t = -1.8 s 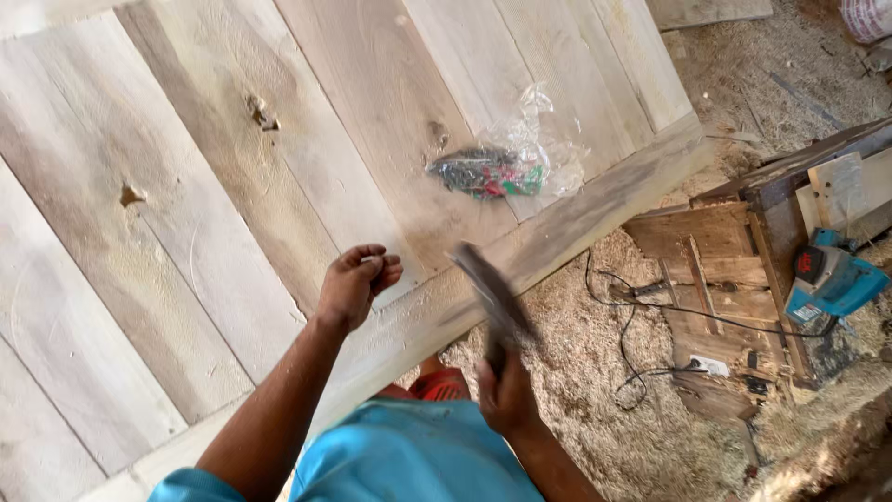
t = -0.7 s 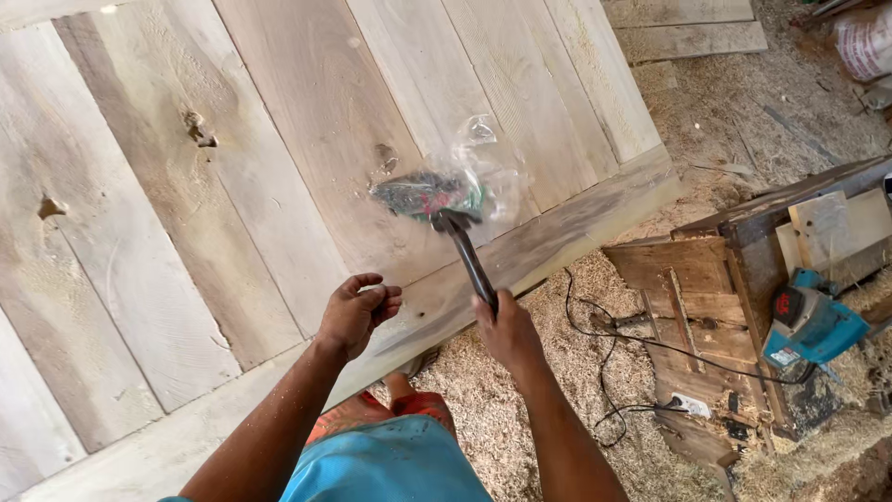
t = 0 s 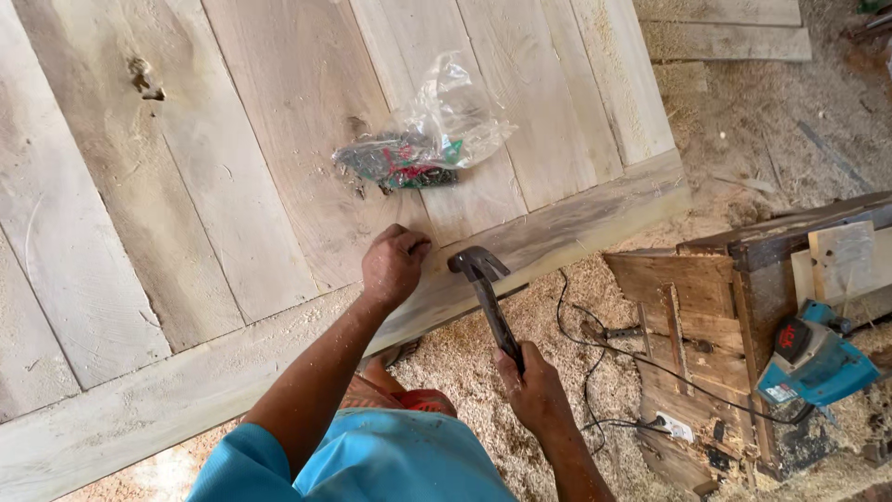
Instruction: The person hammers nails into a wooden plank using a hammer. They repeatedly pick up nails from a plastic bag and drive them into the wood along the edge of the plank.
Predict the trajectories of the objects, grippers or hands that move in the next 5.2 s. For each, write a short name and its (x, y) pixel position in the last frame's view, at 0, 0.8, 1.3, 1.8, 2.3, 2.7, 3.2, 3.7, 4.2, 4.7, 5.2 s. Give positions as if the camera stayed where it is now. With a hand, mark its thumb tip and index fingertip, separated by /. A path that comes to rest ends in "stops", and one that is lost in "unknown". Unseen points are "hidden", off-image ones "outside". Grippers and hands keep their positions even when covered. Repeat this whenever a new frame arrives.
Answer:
claw hammer: (489, 301) (473, 273) (464, 273) (477, 266) (460, 279) (460, 275) (478, 267) (462, 300) (502, 320) (506, 269) (494, 264)
left hand: (424, 244)/(423, 240) (425, 248)/(425, 241) (422, 248)/(423, 244) (407, 233)/(406, 223) (399, 238)/(401, 226) (364, 237)/(364, 234) (377, 246)/(374, 242) (389, 246)/(390, 240) (436, 234)/(437, 228) (445, 233)/(445, 226) (444, 232)/(445, 225)
right hand: (498, 350)/(504, 360) (489, 331)/(500, 338) (483, 330)/(495, 340) (481, 320)/(486, 314) (482, 335)/(496, 333) (480, 331)/(490, 332) (477, 323)/(483, 318) (478, 350)/(490, 348) (507, 367)/(517, 372) (519, 328)/(523, 339) (506, 316)/(511, 320)

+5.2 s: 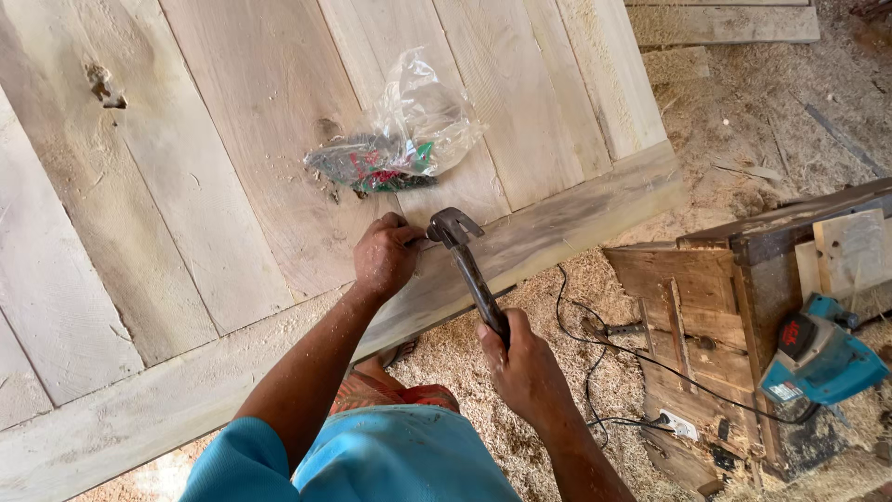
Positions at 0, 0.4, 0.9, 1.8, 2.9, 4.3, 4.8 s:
claw hammer: (470, 269) (471, 266) (498, 255) (464, 269) (506, 320) (589, 258) (586, 260)
clear plastic bag of nails: (392, 148) (392, 148) (392, 148) (392, 148) (372, 178) (366, 168) (366, 168)
left hand: (422, 236)/(423, 228) (421, 242)/(420, 239) (388, 228)/(390, 213) (387, 221)/(389, 208) (390, 161)/(381, 155) (377, 106)/(384, 98) (483, 201)/(484, 200)
right hand: (482, 324)/(489, 326) (481, 326)/(494, 328) (484, 329)/(497, 302) (476, 328)/(484, 337) (521, 363)/(531, 361) (616, 302)/(626, 303) (609, 300)/(622, 299)

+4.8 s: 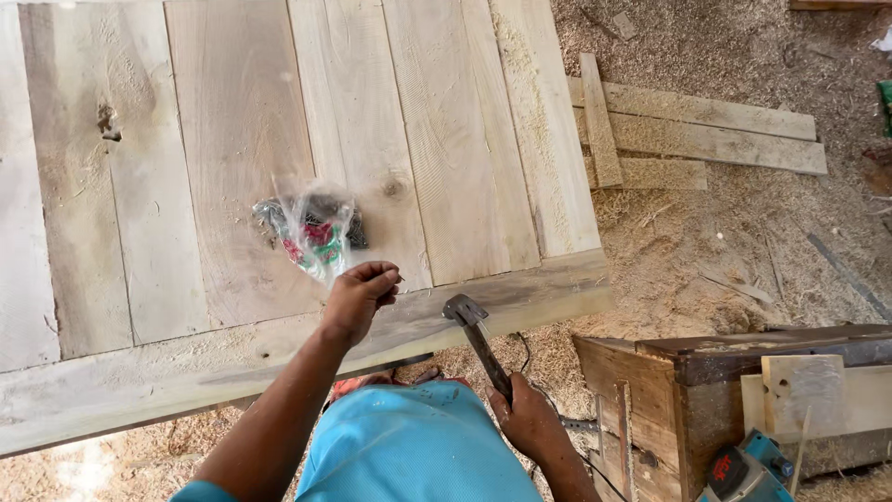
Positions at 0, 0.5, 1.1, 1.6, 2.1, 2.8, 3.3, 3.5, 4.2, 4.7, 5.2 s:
claw hammer: (481, 346) (477, 340) (476, 327) (481, 304) (523, 309) (465, 315) (464, 317) (489, 344) (482, 305) (496, 301) (466, 320)
left hand: (391, 273)/(395, 271) (381, 263)/(381, 259) (420, 286)/(419, 283) (416, 282)/(417, 278) (383, 257)/(392, 249) (373, 264)/(377, 263) (406, 262)/(408, 259) (437, 275)/(436, 272) (434, 277)/(436, 272) (394, 264)/(399, 257) (393, 257)/(401, 255)
right hand: (489, 390)/(507, 392) (486, 388)/(501, 394) (484, 374)/(499, 385) (485, 367)/(496, 366) (486, 360)/(493, 354) (465, 364)/(477, 357) (472, 366)/(489, 365) (489, 382)/(503, 389) (491, 359)/(503, 371) (493, 365)/(505, 354) (479, 368)/(491, 368)

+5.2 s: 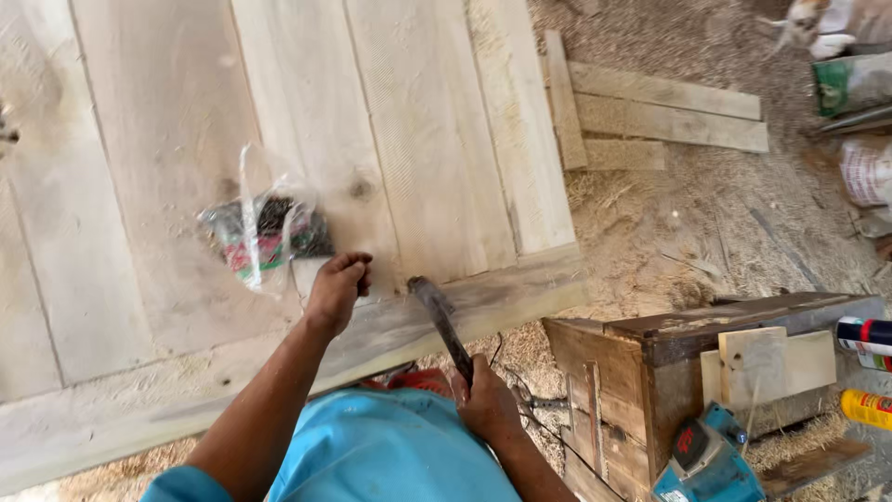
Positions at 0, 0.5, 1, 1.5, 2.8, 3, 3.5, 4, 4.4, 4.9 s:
claw hammer: (445, 326) (485, 326) (562, 308) (570, 273) (478, 295) (481, 293) (485, 287) (560, 244) (583, 243) (584, 255)
left hand: (362, 263)/(371, 260) (364, 249)/(365, 243) (437, 245)/(434, 227) (409, 254)/(396, 240) (360, 250)/(361, 237) (356, 251)/(359, 243) (364, 250)/(362, 244) (401, 258)/(388, 246) (468, 284)/(456, 271) (459, 280)/(455, 273)
right hand: (461, 376)/(472, 375) (494, 369)/(507, 366) (570, 353)/(574, 354) (607, 304)/(605, 284) (528, 329)/(538, 313) (527, 328)/(537, 313) (528, 312)/(535, 287) (599, 283)/(602, 268) (611, 276)/(611, 269) (606, 294)/(610, 290)

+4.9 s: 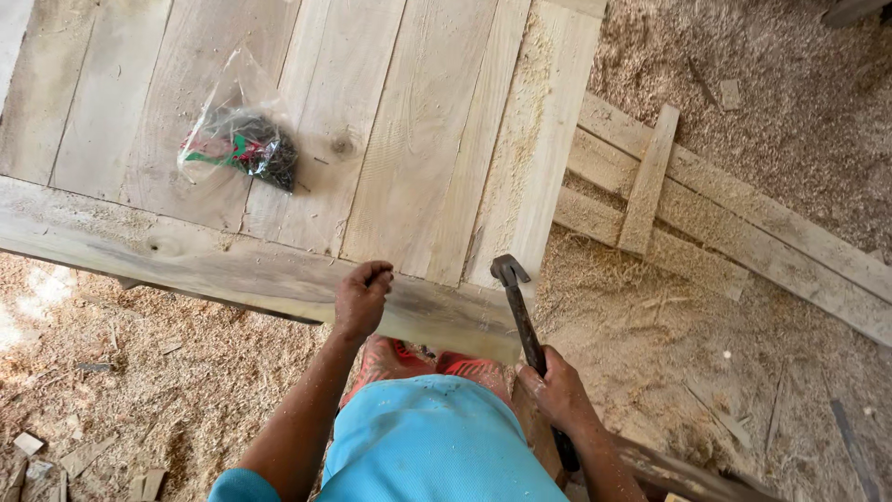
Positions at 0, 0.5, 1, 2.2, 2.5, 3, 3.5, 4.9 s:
claw hammer: (523, 318) (513, 357) (497, 339) (485, 329) (461, 296) (474, 329) (434, 301) (486, 355)
left hand: (385, 275)/(389, 268) (405, 321)/(407, 313) (412, 268)/(413, 261) (391, 254)/(399, 248) (310, 212)/(312, 202) (301, 197)/(305, 194) (295, 205)/(304, 192) (428, 274)/(428, 268)
right hand: (520, 367)/(532, 367) (505, 403)/(519, 403) (490, 393)/(508, 390) (450, 376)/(464, 368) (448, 367)/(463, 355) (442, 362)/(458, 350) (442, 356)/(458, 356) (485, 403)/(502, 406)

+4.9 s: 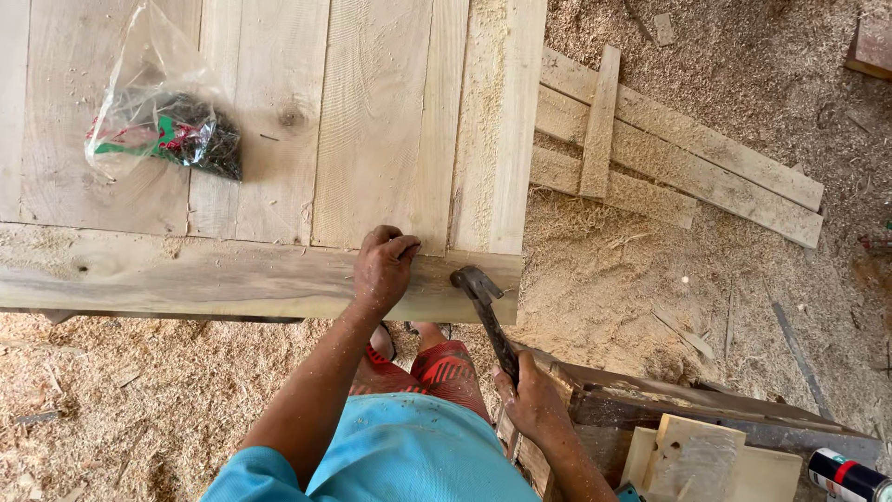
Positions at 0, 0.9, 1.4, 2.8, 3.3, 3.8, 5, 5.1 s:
claw hammer: (488, 318) (488, 298) (459, 287) (494, 320) (496, 319) (492, 320) (471, 291) (469, 280)
left hand: (415, 246)/(413, 239) (361, 221)/(364, 210) (279, 161)/(280, 155) (395, 256)/(398, 246) (395, 289)/(411, 279) (403, 303)/(416, 287) (403, 286)/(401, 282) (407, 274)/(405, 268)
right hand: (496, 366)/(512, 365) (479, 348)/(496, 338) (466, 337)/(479, 328) (495, 375)/(513, 377) (496, 370)/(512, 368) (497, 371)/(517, 355) (479, 344)/(491, 346) (474, 325)/(492, 325)

